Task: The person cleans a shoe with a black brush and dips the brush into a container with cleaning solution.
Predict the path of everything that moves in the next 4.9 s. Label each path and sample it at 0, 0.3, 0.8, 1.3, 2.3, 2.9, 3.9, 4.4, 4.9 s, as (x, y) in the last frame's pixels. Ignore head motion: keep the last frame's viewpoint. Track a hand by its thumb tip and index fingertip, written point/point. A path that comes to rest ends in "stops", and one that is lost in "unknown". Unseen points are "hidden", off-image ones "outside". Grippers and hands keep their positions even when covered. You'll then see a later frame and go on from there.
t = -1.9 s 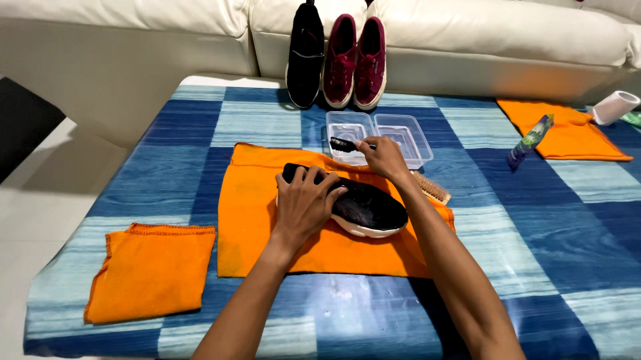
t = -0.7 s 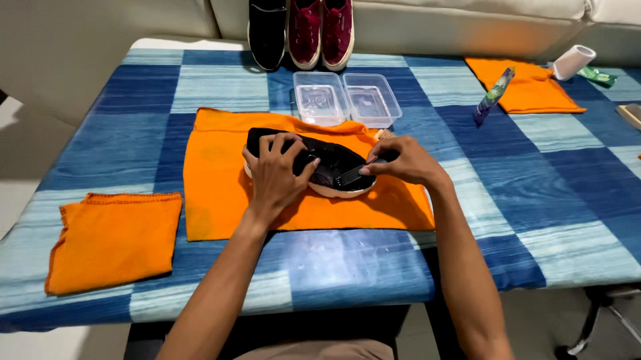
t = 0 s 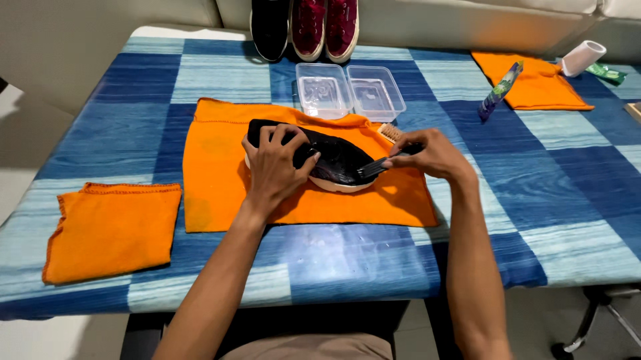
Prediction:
black cleaning brush: (388, 161) (378, 166) (387, 165) (385, 159) (375, 163) (365, 155) (360, 163) stops
right hand: (389, 167)/(391, 156) (381, 172)/(381, 165) (390, 172)/(390, 162) (386, 167)/(389, 155) (373, 168)/(378, 161) (359, 153)/(370, 146) (354, 166)/(361, 160) stops

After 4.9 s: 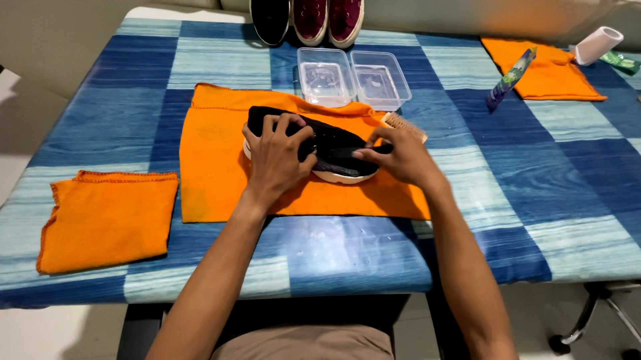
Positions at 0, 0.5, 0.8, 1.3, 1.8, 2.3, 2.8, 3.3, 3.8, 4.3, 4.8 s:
black cleaning brush: (361, 153) (365, 157) (348, 154) (344, 153) (358, 157) (364, 160) (377, 161) (396, 159) (396, 160) (389, 161) (377, 162)
left hand: (313, 151)/(307, 143) (312, 150)/(307, 141) (312, 143)/(304, 137) stops
right hand: (357, 155)/(366, 151) (366, 160)/(374, 153) (343, 156)/(354, 148) (341, 154)/(354, 146) (354, 162)/(362, 156) (363, 164)/(372, 160) (376, 166)/(386, 162) (399, 166)/(406, 161) (398, 167)/(404, 161) (389, 167)/(396, 160) (376, 169)/(387, 163)

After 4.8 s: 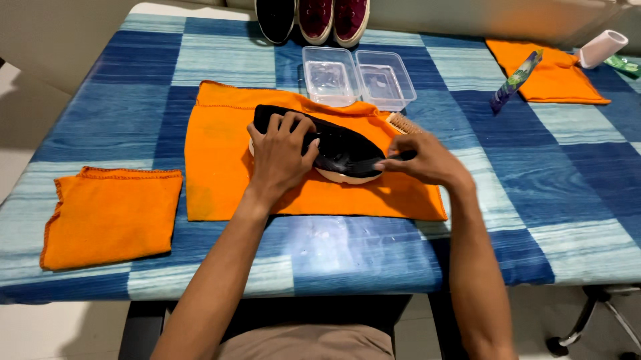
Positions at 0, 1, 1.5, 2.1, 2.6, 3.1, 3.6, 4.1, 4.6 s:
black cleaning brush: (382, 162) (363, 160) (361, 161) (355, 159) (364, 158) (364, 158) (361, 162) (371, 161) (371, 163)
right hand: (381, 169)/(391, 163) (360, 167)/(368, 159) (358, 166)/(367, 160) (354, 162)/(363, 157) (365, 161)/(375, 161) (363, 162)/(376, 161) (363, 168)/(374, 167) (372, 167)/(383, 166) (373, 169)/(383, 169)

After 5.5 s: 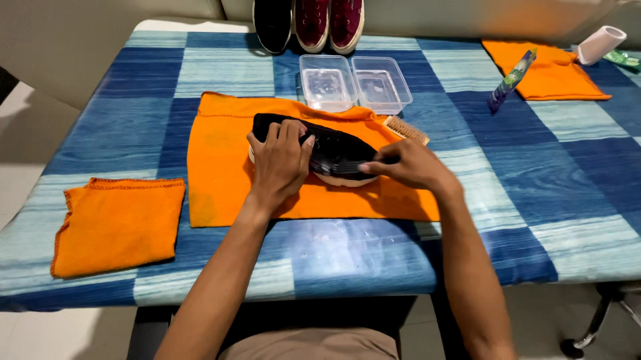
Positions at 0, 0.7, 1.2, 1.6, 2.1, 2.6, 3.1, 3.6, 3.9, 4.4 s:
black cleaning brush: (365, 165) (392, 164) (386, 165) (393, 164) (381, 165) (383, 169) (383, 171) (380, 170) (362, 161) (362, 160)
left hand: (312, 136)/(301, 142) (314, 137)/(302, 141) (315, 137)/(302, 142) (313, 138)/(303, 140) (314, 139)/(302, 142) (314, 138)/(303, 141) (315, 138)/(302, 141) (315, 138)/(304, 141) (317, 140)/(304, 142) (321, 145)/(307, 142)
right hand: (367, 173)/(377, 177) (389, 170)/(401, 174) (383, 172)/(397, 175) (390, 170)/(405, 176) (376, 171)/(397, 176) (385, 174)/(401, 183) (384, 175)/(402, 185) (381, 174)/(400, 186) (357, 161)/(378, 175) (357, 162)/(379, 178)

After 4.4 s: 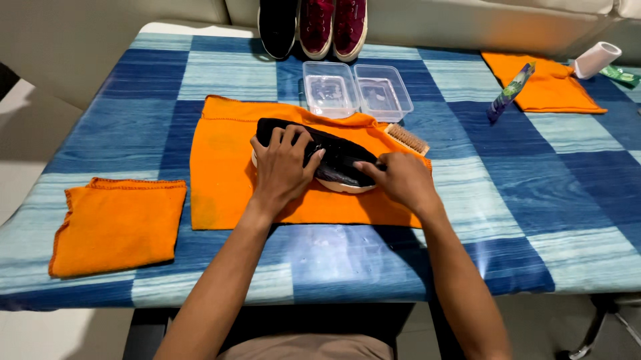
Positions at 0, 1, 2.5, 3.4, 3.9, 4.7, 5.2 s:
black cleaning brush: (363, 165) (360, 164) (372, 171) (381, 157) (395, 170) (372, 174) (386, 176)
right hand: (358, 166)/(379, 183) (355, 164)/(378, 183) (371, 176)/(389, 186) (379, 160)/(399, 176) (393, 173)/(410, 185) (373, 180)/(390, 189) (383, 182)/(400, 192)

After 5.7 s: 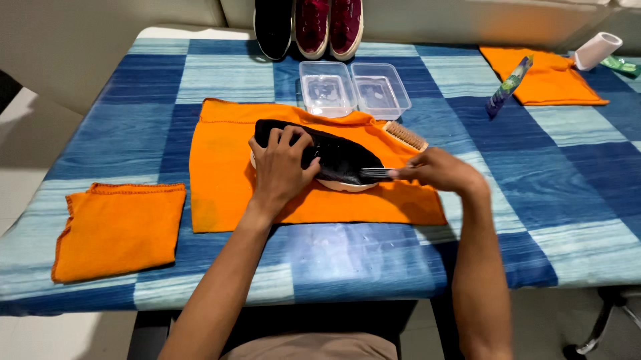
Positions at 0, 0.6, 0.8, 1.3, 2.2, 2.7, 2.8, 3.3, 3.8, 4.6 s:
black cleaning brush: (394, 173) (398, 171) (367, 171) (381, 172) (372, 170) (375, 169) (395, 169) (398, 169) (400, 172) (373, 166)
right hand: (393, 177)/(409, 188) (397, 174)/(411, 187) (365, 176)/(382, 186) (380, 178)/(401, 185) (370, 177)/(388, 185) (374, 175)/(391, 182) (396, 175)/(409, 184) (398, 173)/(414, 184) (399, 176)/(414, 186) (366, 172)/(385, 179)

